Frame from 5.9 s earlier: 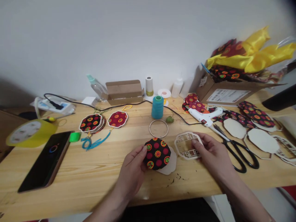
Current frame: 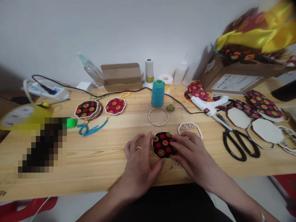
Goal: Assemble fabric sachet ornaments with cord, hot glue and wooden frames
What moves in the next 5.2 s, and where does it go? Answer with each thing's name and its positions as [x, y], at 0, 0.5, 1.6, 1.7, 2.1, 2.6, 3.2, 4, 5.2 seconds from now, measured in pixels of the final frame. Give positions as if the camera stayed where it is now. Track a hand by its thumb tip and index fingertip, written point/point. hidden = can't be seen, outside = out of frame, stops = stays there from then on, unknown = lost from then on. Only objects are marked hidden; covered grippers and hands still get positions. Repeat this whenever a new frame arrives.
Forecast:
left hand: [159, 156]/[153, 132] [155, 156]/[154, 133] [157, 157]/[155, 134] [157, 157]/[154, 134] [156, 157]/[153, 133] [156, 157]/[153, 133] [155, 157]/[153, 133] [156, 157]/[154, 134] [148, 154]/[153, 135]
right hand: [175, 154]/[170, 144] [190, 142]/[179, 132] [176, 154]/[174, 136] [176, 153]/[174, 135] [178, 147]/[174, 132] [177, 148]/[171, 134] [174, 151]/[167, 139] [176, 146]/[179, 131] [176, 142]/[170, 126]

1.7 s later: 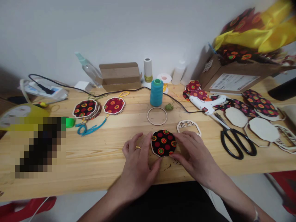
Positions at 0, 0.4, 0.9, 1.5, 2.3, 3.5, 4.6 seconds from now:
left hand: [155, 156]/[153, 133] [155, 156]/[152, 132] [154, 156]/[151, 132] [154, 156]/[151, 132] [155, 156]/[153, 133] [146, 154]/[151, 134] [156, 155]/[151, 133]
right hand: [174, 152]/[172, 134] [177, 146]/[173, 132] [175, 147]/[169, 133] [172, 150]/[165, 138] [174, 145]/[177, 130] [174, 141]/[168, 125] [183, 148]/[178, 132]

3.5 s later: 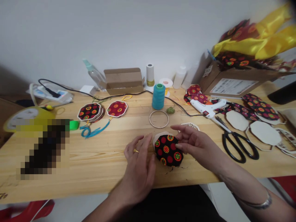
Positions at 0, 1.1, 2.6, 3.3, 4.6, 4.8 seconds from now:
black patterned fabric piece: [168, 150] [164, 144] stops
left hand: [149, 156]/[154, 137] [158, 157]/[153, 136] [159, 157]/[152, 136] [157, 156]/[152, 136] [152, 145]/[151, 129] [152, 145]/[153, 130]
right hand: [176, 143]/[170, 127] [186, 151]/[180, 135] [183, 147]/[176, 133] [186, 145]/[179, 131] [234, 132]/[227, 124] [235, 118]/[224, 110]

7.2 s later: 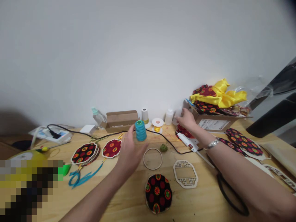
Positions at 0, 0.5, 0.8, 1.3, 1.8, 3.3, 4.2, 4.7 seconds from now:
translucent glue bottle with green label: [179, 115] [182, 111] [194, 153] [172, 221] [177, 218] [208, 198] [205, 190] [206, 190]
right hand: [175, 116]/[179, 110] [178, 110]/[183, 111] [188, 160]/[184, 151] outside/[170, 201] outside [203, 205]/[198, 180] [199, 195]/[196, 176] [197, 196]/[196, 176]

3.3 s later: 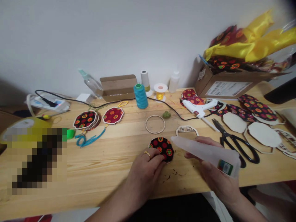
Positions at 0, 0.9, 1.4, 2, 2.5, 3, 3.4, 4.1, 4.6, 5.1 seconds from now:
black patterned fabric piece: [161, 149] [161, 149] [162, 149] [161, 149] [166, 185] [136, 149] [133, 151] stops
translucent glue bottle with green label: [208, 154] [206, 148] [206, 148] [197, 142] [198, 140] [197, 142] [194, 140] [173, 138] [171, 138] [175, 135]
left hand: [163, 159]/[166, 158] [167, 161]/[167, 159] [166, 159]/[166, 158] [161, 156]/[164, 157] [155, 167]/[163, 171] [133, 140]/[134, 130] [161, 166]/[165, 162] [163, 170]/[167, 167] stops
right hand: [204, 160]/[201, 140] [201, 152]/[199, 137] [199, 153]/[199, 137] [189, 146]/[191, 133] [189, 143]/[191, 132] [188, 143]/[189, 133] [183, 142]/[186, 133] [165, 141]/[167, 134] [162, 141]/[165, 133] [165, 138]/[169, 133]

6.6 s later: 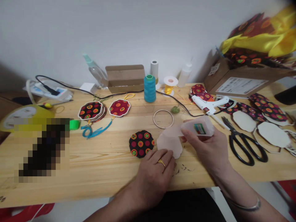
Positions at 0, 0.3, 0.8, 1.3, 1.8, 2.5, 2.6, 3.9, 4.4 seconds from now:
translucent glue bottle with green label: [193, 129] [190, 130] [194, 129] [205, 124] [198, 130] [193, 131] [194, 131] [210, 138] [216, 149]
right hand: [183, 129]/[186, 128] [180, 132]/[183, 131] [183, 129]/[186, 129] [194, 123]/[195, 125] [188, 131]/[191, 128] [184, 131]/[187, 128] [185, 131]/[188, 128] [199, 138]/[202, 133] [204, 147]/[209, 147]

